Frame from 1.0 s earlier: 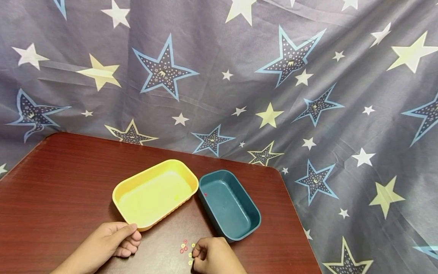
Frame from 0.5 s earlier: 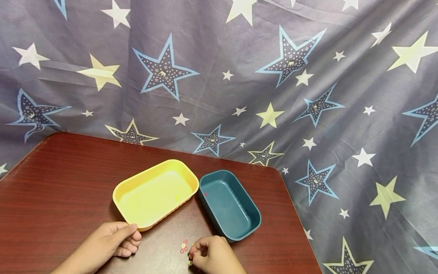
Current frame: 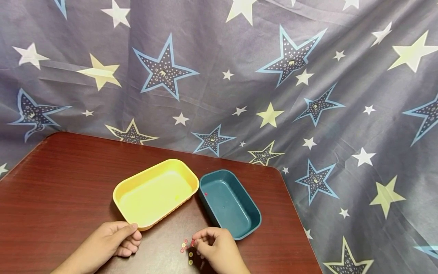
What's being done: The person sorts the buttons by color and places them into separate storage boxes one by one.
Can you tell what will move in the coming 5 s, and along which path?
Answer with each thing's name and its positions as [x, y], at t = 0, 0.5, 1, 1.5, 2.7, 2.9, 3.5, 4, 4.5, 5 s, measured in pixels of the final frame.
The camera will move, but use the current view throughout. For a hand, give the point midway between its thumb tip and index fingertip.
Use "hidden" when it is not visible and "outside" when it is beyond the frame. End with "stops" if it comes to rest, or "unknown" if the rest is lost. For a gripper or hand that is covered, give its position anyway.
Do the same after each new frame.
small red button: [194, 242] [197, 232] [207, 211] [214, 192] [209, 196] stops
right hand: [190, 242] [193, 231] [202, 209] [210, 191] [209, 187] [207, 187] [196, 206] [186, 229] [183, 241] [187, 242]

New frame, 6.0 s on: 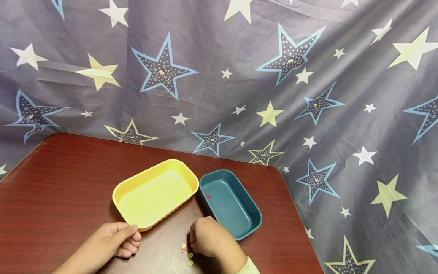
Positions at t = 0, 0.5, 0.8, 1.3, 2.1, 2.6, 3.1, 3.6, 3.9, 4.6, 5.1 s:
small yellow button: hidden hidden hidden hidden [185, 217] [189, 200] [186, 185] [182, 185] hidden hidden hidden
right hand: [192, 243] [188, 247] [185, 248] [181, 245] [184, 219] [186, 200] [181, 184] [177, 184] [177, 185] [188, 203] [185, 233]

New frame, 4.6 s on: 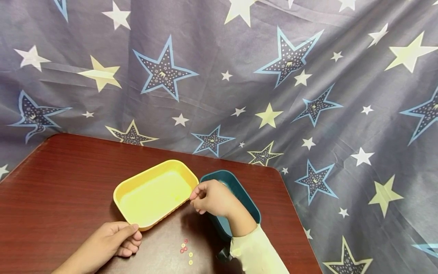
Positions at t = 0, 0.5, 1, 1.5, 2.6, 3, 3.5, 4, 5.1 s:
small yellow button: [190, 263] [190, 263] [190, 263] [190, 263] hidden hidden [187, 245] [194, 224] [183, 193]
right hand: [188, 203] [185, 233] [190, 259] [189, 261] [188, 263] [189, 263] [187, 245] [193, 224] [179, 192]

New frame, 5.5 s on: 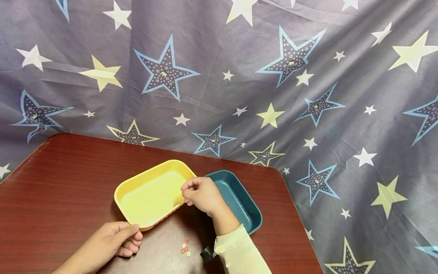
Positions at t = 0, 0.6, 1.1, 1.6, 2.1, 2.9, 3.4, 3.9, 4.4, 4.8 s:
small yellow button: [188, 253] [188, 253] [188, 253] [188, 253] hidden hidden [188, 252] [189, 253] [187, 246] [186, 240]
right hand: [179, 192] [182, 205] [187, 233] [187, 256] [188, 255] [184, 251] [185, 254] [187, 254] [187, 255] [183, 248]

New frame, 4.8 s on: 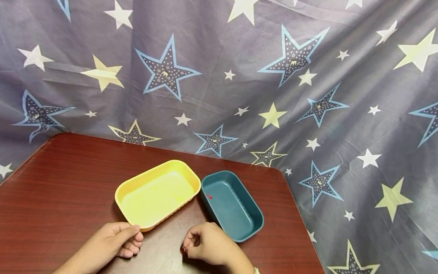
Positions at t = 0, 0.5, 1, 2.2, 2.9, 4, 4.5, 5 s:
small yellow button: [187, 241] [185, 233] [189, 226] [189, 201] [186, 187] hidden hidden hidden
right hand: [183, 249] [181, 232] [185, 225] [186, 200] [181, 185] [179, 186] [186, 197] [186, 226]

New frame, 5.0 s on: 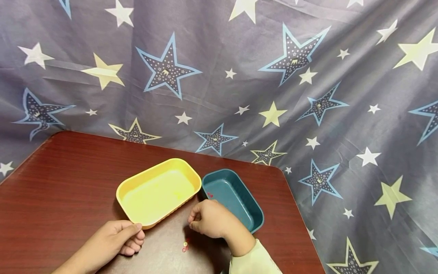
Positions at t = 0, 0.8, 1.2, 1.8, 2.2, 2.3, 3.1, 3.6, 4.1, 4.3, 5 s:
small yellow button: [185, 244] [185, 244] [185, 244] hidden hidden hidden hidden [185, 217] [189, 199] [189, 191] [179, 190]
right hand: [187, 224] [182, 245] [182, 246] [181, 250] [182, 249] [181, 250] [181, 239] [180, 218] [184, 199] [185, 192] [174, 189]

